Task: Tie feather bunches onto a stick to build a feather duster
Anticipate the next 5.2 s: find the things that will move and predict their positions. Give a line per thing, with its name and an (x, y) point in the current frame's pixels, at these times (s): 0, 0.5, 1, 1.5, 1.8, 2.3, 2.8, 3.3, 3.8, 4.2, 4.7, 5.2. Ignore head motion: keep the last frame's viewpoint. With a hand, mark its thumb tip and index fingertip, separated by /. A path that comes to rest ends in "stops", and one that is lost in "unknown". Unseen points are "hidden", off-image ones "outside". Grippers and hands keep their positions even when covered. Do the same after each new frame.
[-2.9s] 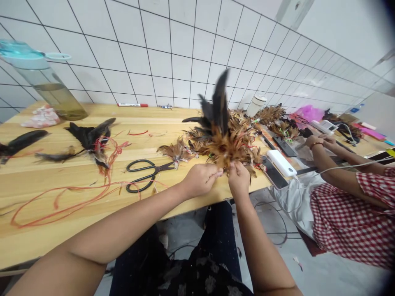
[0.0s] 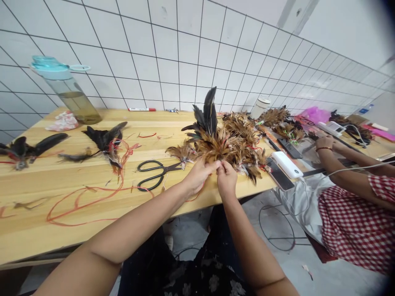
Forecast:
feather duster on a stick: (214, 144) (207, 143) (208, 147) (219, 154) (230, 149) (222, 153) (205, 187) (248, 199) (279, 132) (219, 122) (182, 125) (188, 125)
red binding string: (196, 196) (147, 193) (190, 196) (192, 199) (197, 193) (228, 170) (160, 181) (162, 187) (164, 193) (162, 188) stops
left hand: (221, 160)/(218, 162) (217, 162)/(220, 159) (217, 164)/(220, 164) (222, 173)/(222, 170) (217, 164)/(216, 171) (217, 176)/(218, 180) (205, 150)/(203, 155) unknown
right hand: (219, 164)/(215, 164) (216, 167)/(212, 160) (212, 174)/(209, 166) (219, 174)/(218, 185) (227, 170)/(226, 179) (237, 174)/(234, 167) (237, 188)/(228, 187) (262, 202)/(257, 202) (268, 151)/(267, 161) (218, 138)/(224, 144) (187, 140)/(188, 143) (191, 140)/(188, 143)

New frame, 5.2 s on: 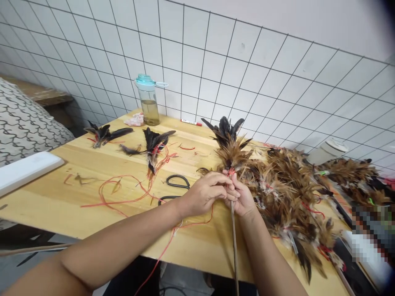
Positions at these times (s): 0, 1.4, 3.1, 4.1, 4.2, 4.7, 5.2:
feather duster on a stick: (231, 156) (287, 182) (306, 291) (256, 221) (244, 216) (255, 227) (333, 241)
red binding string: (179, 226) (170, 234) outside outside outside outside outside
left hand: (224, 194)/(227, 202) (219, 173)/(222, 175) (295, 285)/(285, 266) outside outside outside/(258, 283) (243, 295)/(245, 233)
right hand: (229, 173)/(224, 175) (286, 231)/(290, 244) outside (271, 277)/(258, 268) (261, 274)/(249, 257) (269, 278)/(260, 279) outside

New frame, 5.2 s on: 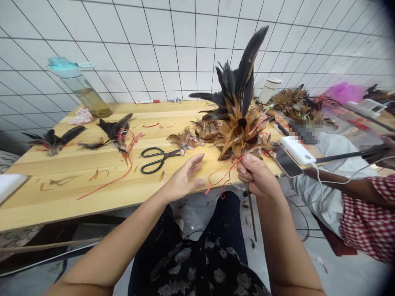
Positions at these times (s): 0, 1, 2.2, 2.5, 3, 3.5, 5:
feather duster on a stick: (239, 127) (225, 115) (239, 115) (231, 118) (219, 124) (218, 127) (213, 140)
red binding string: (221, 179) (199, 162) (198, 163) (226, 157) (196, 176) (192, 177) (201, 189)
left hand: (205, 181)/(205, 156) (169, 180)/(174, 188) unknown
right hand: (242, 156)/(246, 166) (231, 143)/(245, 152) (248, 144)/(255, 156) (238, 148)/(246, 160) (229, 149)/(236, 160) (228, 153)/(236, 166) (223, 163)/(226, 175)

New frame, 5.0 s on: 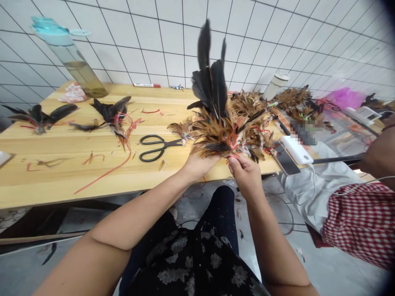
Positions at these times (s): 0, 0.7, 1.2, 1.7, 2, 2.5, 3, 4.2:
feather duster on a stick: (221, 132) (228, 132) (213, 144) (224, 140) (229, 132) (200, 113) (177, 107) (190, 110)
red binding string: (205, 181) (230, 182) (224, 183) (228, 180) (228, 168) (212, 162) (191, 157) (178, 162)
left hand: (227, 151)/(228, 146) (226, 174)/(226, 182) unknown
right hand: (229, 156)/(230, 168) (235, 157)/(234, 166) (227, 174)/(221, 185) (235, 173)/(225, 182) (236, 157)/(231, 167) (209, 143)/(205, 147) (203, 122)/(198, 130) (197, 130)/(195, 137)

